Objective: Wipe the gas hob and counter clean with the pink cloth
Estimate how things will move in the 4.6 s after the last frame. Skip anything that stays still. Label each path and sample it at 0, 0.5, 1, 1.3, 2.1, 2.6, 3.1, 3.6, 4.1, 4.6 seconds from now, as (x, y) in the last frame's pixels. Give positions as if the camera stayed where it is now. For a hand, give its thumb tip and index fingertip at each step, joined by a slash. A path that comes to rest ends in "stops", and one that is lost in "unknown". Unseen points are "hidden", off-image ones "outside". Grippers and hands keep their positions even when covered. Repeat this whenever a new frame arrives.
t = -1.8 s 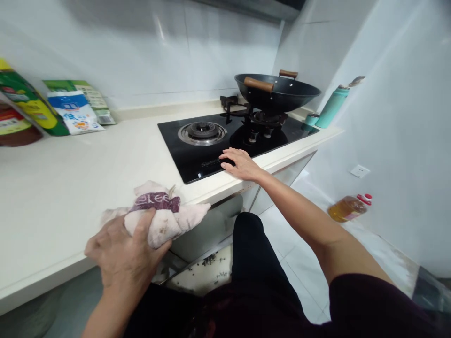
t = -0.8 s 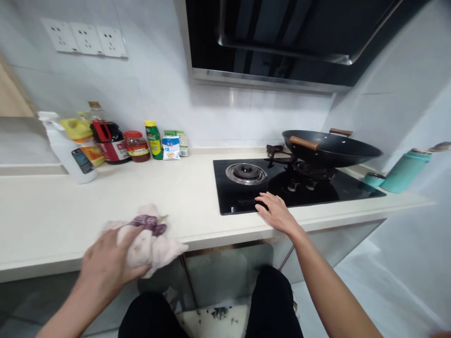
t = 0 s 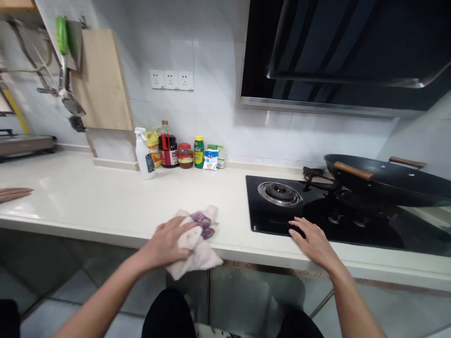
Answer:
pink cloth with purple print: (196, 240) (177, 221) (161, 206) (214, 200) (172, 194) (221, 182) (242, 201) (250, 239) (268, 217) (257, 213)
right hand: (292, 231)/(289, 225) (291, 232)/(288, 225) (291, 234)/(288, 226) (291, 234)/(288, 226) (290, 236)/(288, 226) (288, 236)/(287, 226) (291, 231)/(289, 225) (294, 227)/(289, 226) (309, 220)/(303, 217) (244, 217)/(250, 205)

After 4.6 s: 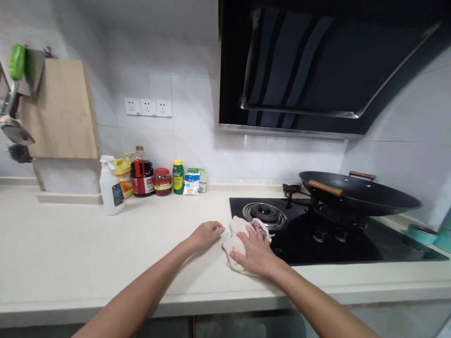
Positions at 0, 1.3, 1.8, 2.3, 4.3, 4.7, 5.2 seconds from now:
pink cloth with purple print: (246, 243) (264, 199) (270, 212) (280, 231) (285, 216) (270, 243) (294, 229)
left hand: (223, 228)/(224, 232) (227, 247)/(231, 237) (228, 246)/(230, 240) stops
right hand: (232, 252)/(237, 235) (264, 196)/(267, 196) unknown

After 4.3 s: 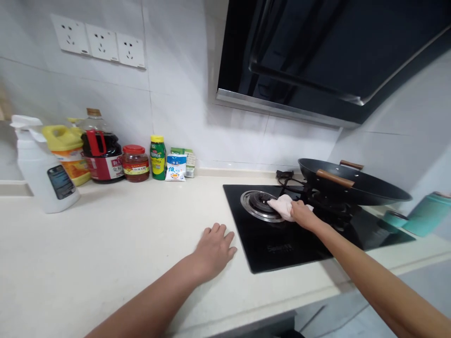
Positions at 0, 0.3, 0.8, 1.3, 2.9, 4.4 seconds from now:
pink cloth with purple print: (285, 207) (277, 239) (296, 220) hidden (369, 260) (236, 197)
right hand: (289, 212)/(287, 210) (285, 237)/(279, 230) (289, 210)/(289, 206) unknown

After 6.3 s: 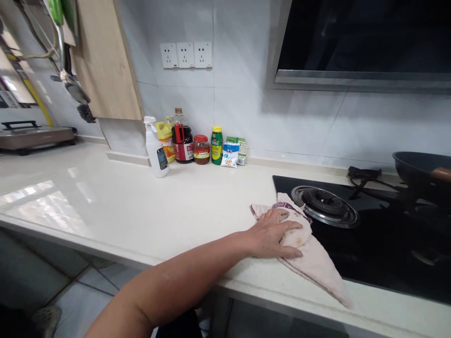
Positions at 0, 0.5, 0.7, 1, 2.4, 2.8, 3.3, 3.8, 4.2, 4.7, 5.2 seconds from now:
pink cloth with purple print: (297, 240) (299, 242) (302, 241) (300, 228) (159, 229) (272, 285) (418, 313) (256, 281) (202, 265) (200, 232) (222, 213)
left hand: (305, 259)/(304, 227) (308, 263)/(303, 221) (323, 269)/(303, 219) (333, 255)/(305, 214) (174, 231)/(167, 216) (286, 316)/(281, 280) outside (260, 315)/(271, 292) (198, 276)/(204, 244) (207, 253)/(207, 219) unknown

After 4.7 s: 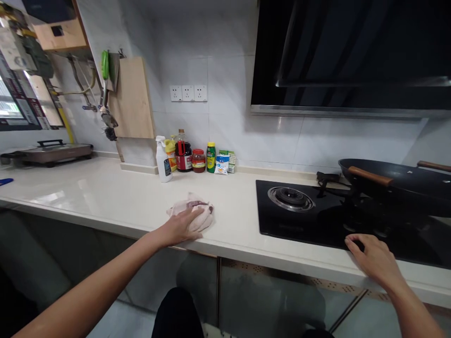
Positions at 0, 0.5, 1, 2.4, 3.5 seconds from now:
pink cloth with purple print: (195, 212) (212, 203) (225, 196) (247, 206) (249, 181)
right hand: (348, 241)/(347, 240) (342, 237)/(341, 238) (287, 240)/(285, 230) (275, 212)/(276, 209) (264, 205)/(269, 203)

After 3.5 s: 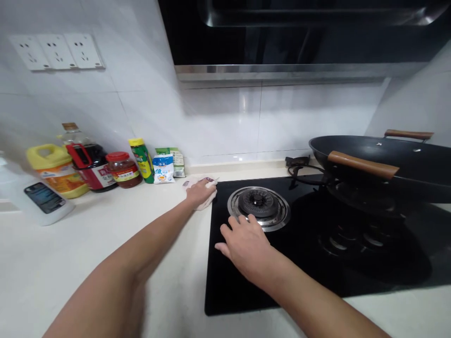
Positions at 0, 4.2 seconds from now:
pink cloth with purple print: (202, 191) (194, 209)
left hand: (215, 186)/(210, 181) (200, 208)/(200, 199)
right hand: (217, 243)/(226, 234) (220, 225)/(226, 232)

